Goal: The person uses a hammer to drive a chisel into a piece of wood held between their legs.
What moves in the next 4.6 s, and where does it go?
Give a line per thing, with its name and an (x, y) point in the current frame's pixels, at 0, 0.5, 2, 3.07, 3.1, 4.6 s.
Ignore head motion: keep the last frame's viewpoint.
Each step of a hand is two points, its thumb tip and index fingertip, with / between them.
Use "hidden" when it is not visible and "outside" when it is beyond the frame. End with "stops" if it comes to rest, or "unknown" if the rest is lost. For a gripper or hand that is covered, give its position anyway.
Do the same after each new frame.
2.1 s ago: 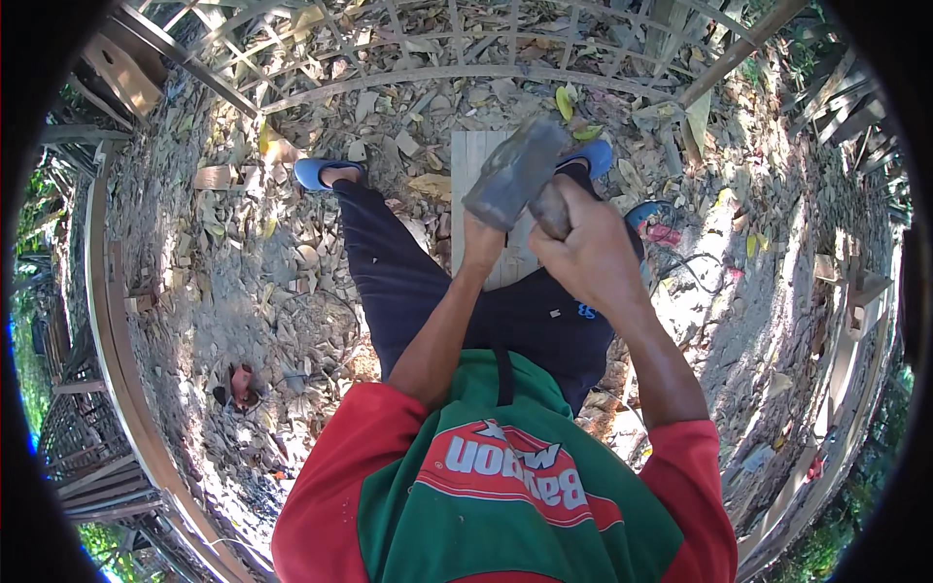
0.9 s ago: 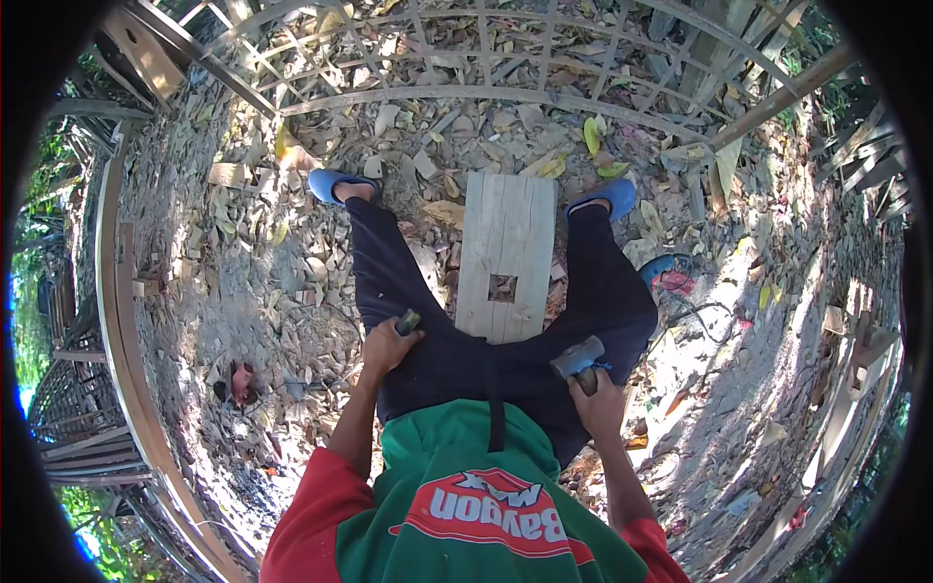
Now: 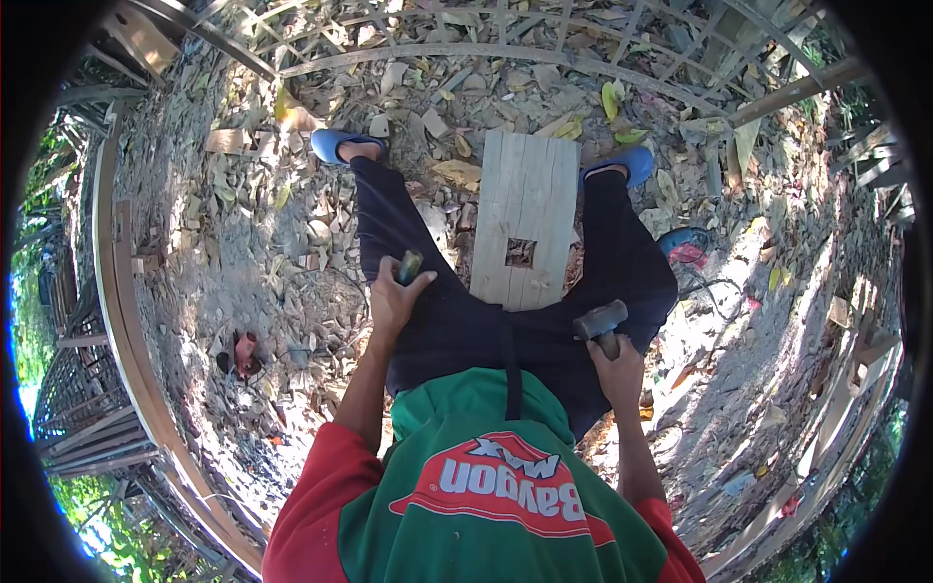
short-handled sledge hammer: (602, 324) (610, 328) (778, 254) (611, 292) (612, 304) (577, 232)
wood chisel: (408, 268) (501, 218) (543, 240) (528, 174) (527, 174) (540, 214)
left hand: (428, 273)/(403, 274) (537, 230)/(523, 226) (568, 255)/(550, 254) (557, 207)/(544, 205) (555, 196)/(541, 198) (561, 223)/(554, 214)
right hand: (591, 341)/(609, 348) (593, 348)/(604, 356) (711, 273)/(720, 265) (597, 331)/(606, 326) (597, 340)/(606, 338) (582, 286)/(590, 264)

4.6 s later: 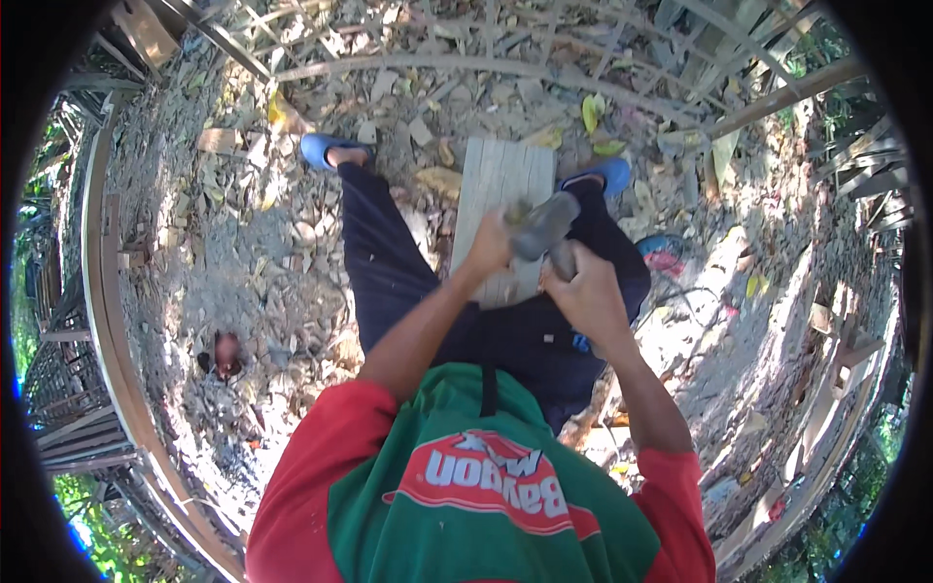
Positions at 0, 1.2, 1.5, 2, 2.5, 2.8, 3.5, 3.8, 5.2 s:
short-handled sledge hammer: (548, 232) (576, 343) (582, 337) (583, 331) (584, 326) (583, 327) (583, 322) (580, 320) (597, 248)
wood chisel: (515, 217) (375, 287) (368, 273) (366, 272) (450, 294) (409, 231) (387, 203) (489, 189) (515, 235)
left hand: (535, 225)/(528, 217) (394, 286)/(374, 279) (387, 277)/(371, 281) (386, 275)/(370, 279) (466, 315)/(477, 265) (429, 238)/(405, 212) (412, 200)/(406, 196) (524, 212)/(513, 207) (541, 262)/(537, 238)
right hand: (553, 283)/(561, 262) (565, 360)/(583, 359) (572, 352)/(588, 353) (572, 348)/(588, 349) (572, 345)/(589, 348) (571, 344)/(589, 349) (573, 340)/(589, 348) (570, 338)/(587, 346) (563, 298)/(583, 280)

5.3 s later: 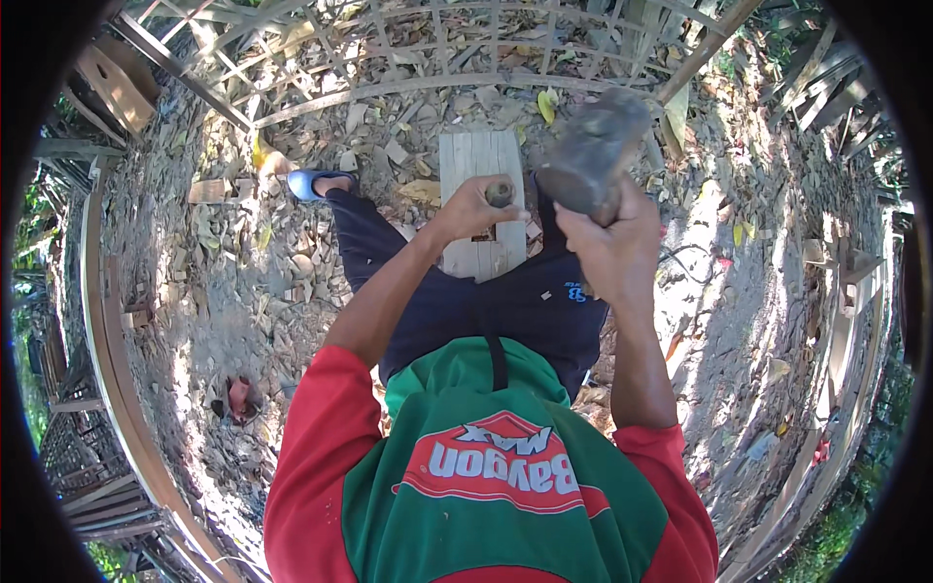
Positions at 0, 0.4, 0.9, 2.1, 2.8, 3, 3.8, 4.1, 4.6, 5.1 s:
short-handled sledge hammer: (595, 160) (506, 186) (488, 182) (537, 217) (517, 199) (479, 211) (546, 207) (499, 213) (537, 202) (568, 303)
wood chisel: (499, 195) hidden hidden (503, 176) hidden hidden (491, 220) (482, 207) (467, 185) (391, 180)
left hand: (526, 217)/(511, 205) (518, 208)/(517, 183) (501, 211)/(503, 166) (523, 193)/(513, 189) (503, 227)/(507, 204) (499, 225)/(503, 195) (513, 235)/(511, 219) (502, 233)/(505, 206) (490, 195)/(481, 186) (420, 167)/(403, 168)
right hand: (560, 205)/(575, 194) (521, 226)/(535, 218) (502, 220)/(517, 197) (533, 251)/(543, 242) (505, 230)/(520, 213) (502, 234)/(517, 219) (528, 244)/(540, 231) (504, 248)/(517, 227) (531, 241)/(543, 226) (571, 327)/(581, 323)

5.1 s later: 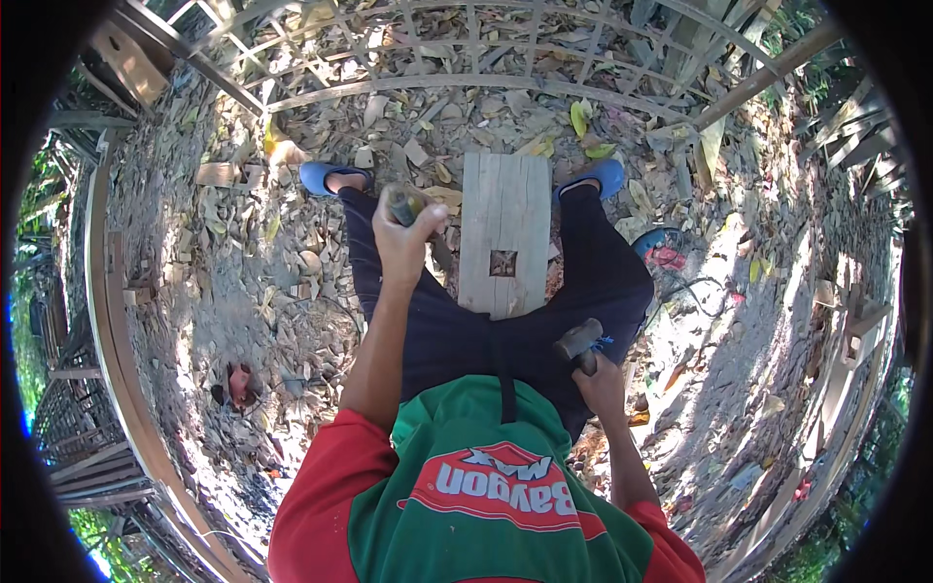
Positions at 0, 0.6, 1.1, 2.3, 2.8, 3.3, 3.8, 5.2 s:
short-handled sledge hammer: (580, 344) (587, 332) (588, 333) (629, 345) (584, 294) (759, 431) (615, 316) (648, 293)
wood chisel: (411, 216) (486, 280) (520, 305) (523, 298) (540, 282) (542, 271) (554, 294) (545, 277)
left hand: (445, 205)/(425, 202) (516, 285)/(500, 277) (552, 337)/(537, 326) (551, 327)/(543, 315) (565, 290)/(554, 275) (577, 263)/(559, 262) (580, 295)/(565, 289) (572, 266)/(556, 267)
right hand: (580, 370)/(590, 366) (584, 361)/(591, 363) (587, 360)/(593, 363) (600, 361)/(609, 361) (569, 322)/(581, 300) (653, 339)/(655, 338) (596, 345)/(610, 342) (615, 327)/(632, 305)

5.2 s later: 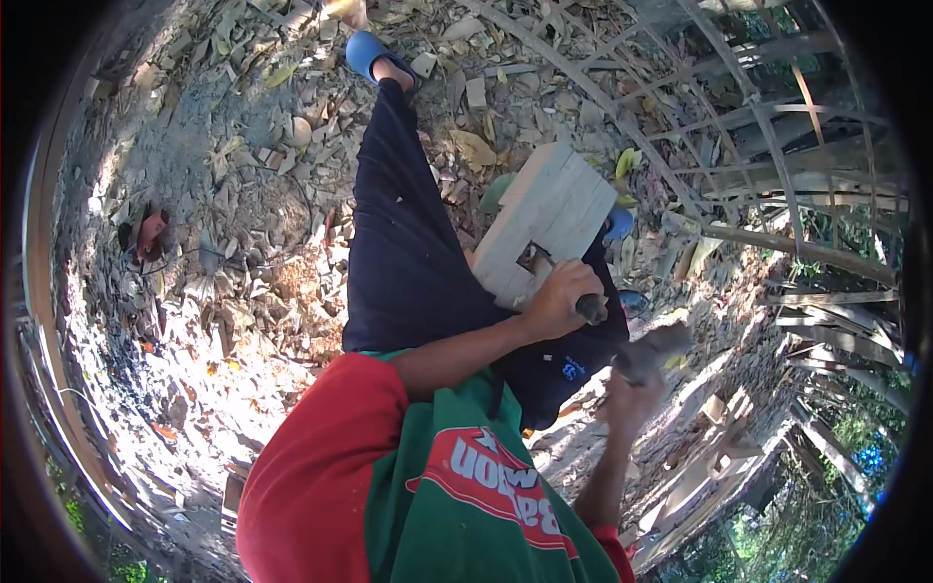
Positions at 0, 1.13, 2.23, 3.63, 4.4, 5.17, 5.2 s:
short-handled sledge hammer: (649, 354) (612, 317) (612, 295) (614, 361) (623, 400) (633, 417) (627, 431)
wood chisel: (574, 294) (568, 285) (571, 282) (553, 304) (564, 297) (550, 302) (549, 302)
left hand: (602, 299)/(592, 293) (604, 301)/(595, 294) (601, 286)/(592, 277) (578, 323)/(569, 312) (586, 309)/(577, 296) (575, 321)/(564, 312) (575, 320)/(564, 311)
right hand: (611, 367)/(628, 355) (603, 358)/(609, 359) (593, 315)/(603, 318) (576, 365)/(586, 374) (584, 343)/(589, 345) (580, 381)/(591, 390) (580, 382)/(590, 391)

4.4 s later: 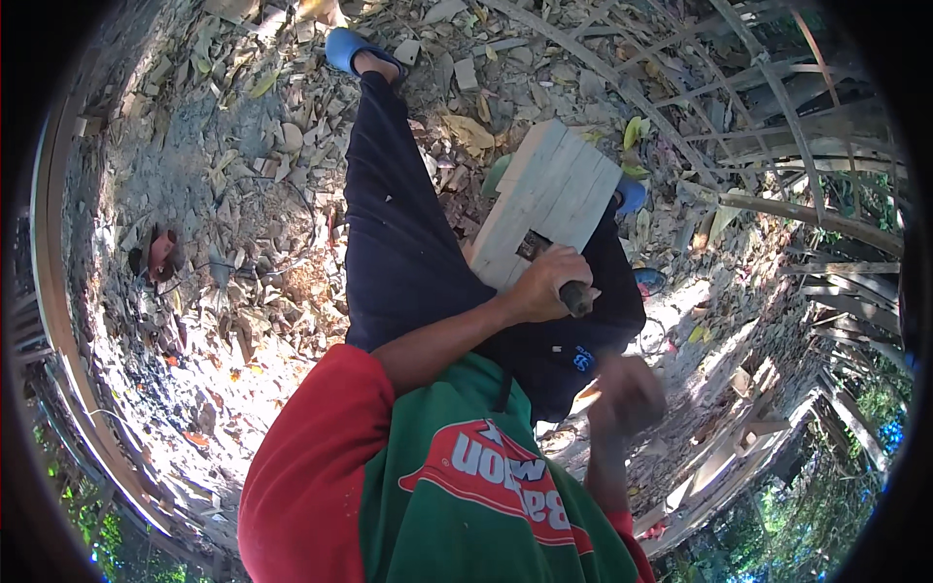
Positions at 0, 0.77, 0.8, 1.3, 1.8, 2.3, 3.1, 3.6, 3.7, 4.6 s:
short-handled sledge hammer: (630, 401) (642, 416) (635, 432) (644, 497) (609, 355) (594, 354) (595, 427) (582, 297) (605, 315) (618, 377)
wood chisel: (569, 289) (554, 296) (553, 295) (559, 295) (566, 288) (565, 286) (548, 299) (560, 272) (560, 268) (555, 301)
left hand: (593, 301)/(583, 287) (581, 315)/(568, 306) (581, 313)/(568, 305) (587, 308)/(574, 302) (591, 294)/(578, 286) (586, 297)/(577, 283) (573, 321)/(564, 308) (583, 286)/(571, 271) (585, 280)/(570, 267) (580, 318)/(571, 304)
right hand: (589, 341)/(594, 342) (587, 378)/(599, 387) (586, 380)/(598, 389) (606, 417)/(610, 432) (588, 349)/(593, 359) (561, 357)/(577, 357) (551, 388)/(566, 387) (567, 326)/(578, 323) (573, 338)/(587, 337) (574, 374)/(593, 378)

